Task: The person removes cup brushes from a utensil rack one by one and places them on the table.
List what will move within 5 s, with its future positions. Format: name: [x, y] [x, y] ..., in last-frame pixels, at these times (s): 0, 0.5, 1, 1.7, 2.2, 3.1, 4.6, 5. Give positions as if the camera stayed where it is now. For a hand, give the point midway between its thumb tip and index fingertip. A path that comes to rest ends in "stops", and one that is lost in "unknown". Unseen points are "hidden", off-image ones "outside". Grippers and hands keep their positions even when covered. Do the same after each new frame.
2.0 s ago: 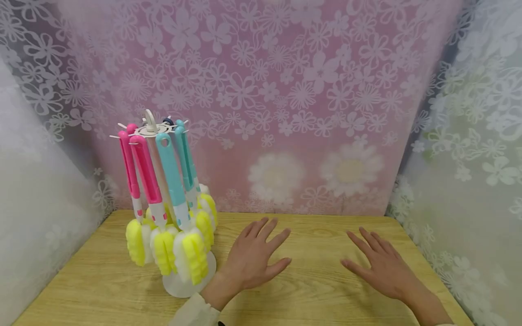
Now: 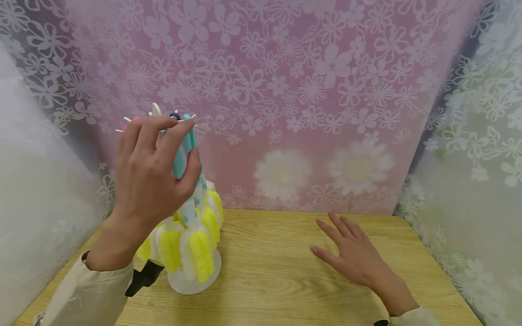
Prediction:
white rotating utensil rack: [177, 216] [177, 216] [174, 198] [174, 200] [173, 199] [172, 196] [175, 195] [178, 195]
teal-handled yellow sponge brush: [199, 187] [199, 187] [199, 187] [199, 187] [199, 187] [194, 179] [260, 194] [280, 201]
left hand: [197, 135] [185, 132] [179, 129] [183, 134] [180, 131] stops
right hand: [321, 234] [321, 238] [322, 242] [307, 242] [273, 214] [200, 179] [272, 189] [295, 195]

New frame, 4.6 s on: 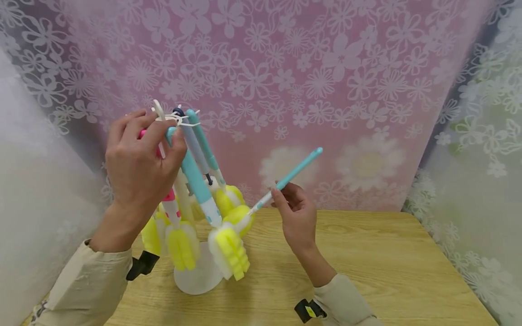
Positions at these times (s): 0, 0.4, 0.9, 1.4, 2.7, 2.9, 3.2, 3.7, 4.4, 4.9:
teal-handled yellow sponge brush: [269, 195] [289, 202] [294, 218] [266, 249] [243, 265] stops
teal-handled yellow sponge brush: [218, 172] [218, 172] [218, 172] [218, 172] [218, 172] [218, 172] [218, 172] [218, 172] [194, 187] [226, 183]
left hand: [180, 128] [181, 128] [180, 128] [181, 127] [178, 127] [177, 126] [170, 128] [163, 129] [178, 134] [174, 133]
right hand: [280, 188] [304, 194] [312, 206] [274, 225] [257, 245] [260, 237] [257, 219] [227, 190] [200, 175] [232, 168]

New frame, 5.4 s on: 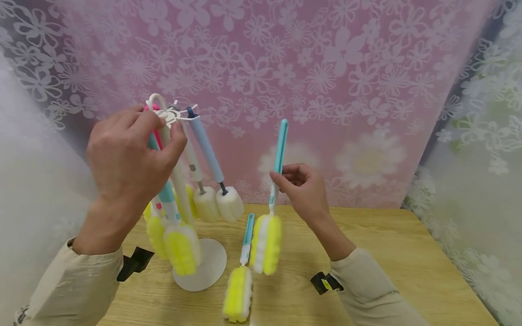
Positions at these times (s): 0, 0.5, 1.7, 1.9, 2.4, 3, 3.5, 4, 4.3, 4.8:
teal-handled yellow sponge brush: [273, 197] [277, 246] [265, 265] stops
blue-handled white sponge brush: [215, 169] [215, 169] [215, 169] [215, 169] [215, 169] [215, 169] [215, 169] [215, 169] [210, 195] [209, 190]
left hand: [171, 131] [171, 131] [171, 132] [172, 132] [169, 129] [164, 127] [160, 128] [173, 128] stops
right hand: [280, 175] [281, 219] [269, 243] [270, 243] [282, 235] [286, 214] [273, 203] [236, 186] [218, 185] [211, 183]

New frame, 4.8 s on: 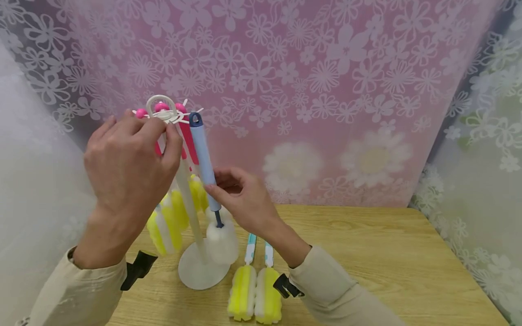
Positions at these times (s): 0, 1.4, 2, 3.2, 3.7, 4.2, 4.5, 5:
blue-handled white sponge brush: [210, 188] [297, 236] [294, 259] [298, 267] stops
white-handled white sponge brush: [198, 168] [198, 168] [198, 168] [198, 168] [198, 168] [198, 168] [198, 168] [196, 193]
left hand: [172, 128] [169, 127] [169, 128] [166, 128] [165, 129] [172, 128] [169, 134] [166, 137]
right hand: [214, 182] [303, 212] [297, 238] [306, 238] [301, 223] [268, 205] [230, 191] [200, 181]

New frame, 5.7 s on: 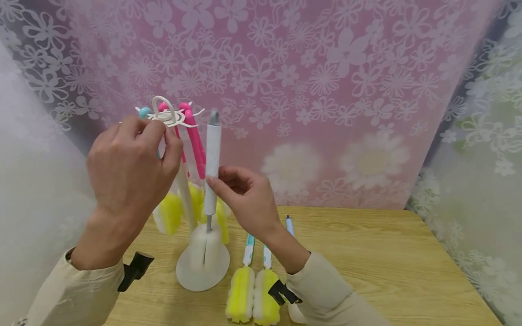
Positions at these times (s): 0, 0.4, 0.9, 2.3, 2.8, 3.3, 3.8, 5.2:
white-handled white sponge brush: [210, 190] [276, 191] [327, 226] [315, 264] stops
pink-handled yellow sponge brush: [202, 177] [202, 177] [202, 177] [202, 177] [202, 177] [202, 177] [202, 177] [192, 190]
right hand: [218, 180] [284, 170] [331, 197] [317, 240] [314, 239] [320, 243] [322, 227] [197, 177]

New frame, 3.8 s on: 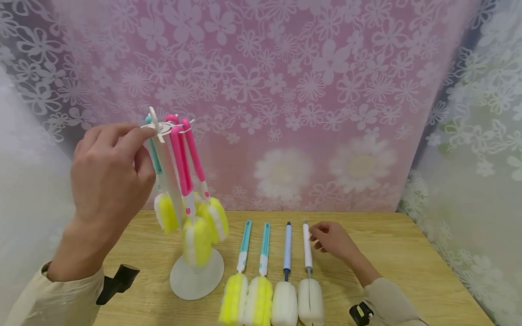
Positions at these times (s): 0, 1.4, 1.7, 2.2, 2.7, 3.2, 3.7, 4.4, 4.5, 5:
pink-handled yellow sponge brush: [188, 199] [183, 196] [189, 195] [267, 190] [335, 220] [343, 260] [333, 266] [329, 266] stops
left hand: [152, 137] [163, 136] [162, 137] [163, 136] [162, 135] [163, 135] [162, 136] [163, 137] [163, 136] [162, 140]
right hand: [314, 230] [188, 183] [195, 183] [276, 173] [342, 197] [347, 233] [336, 240] [329, 243] [329, 243] [337, 240]

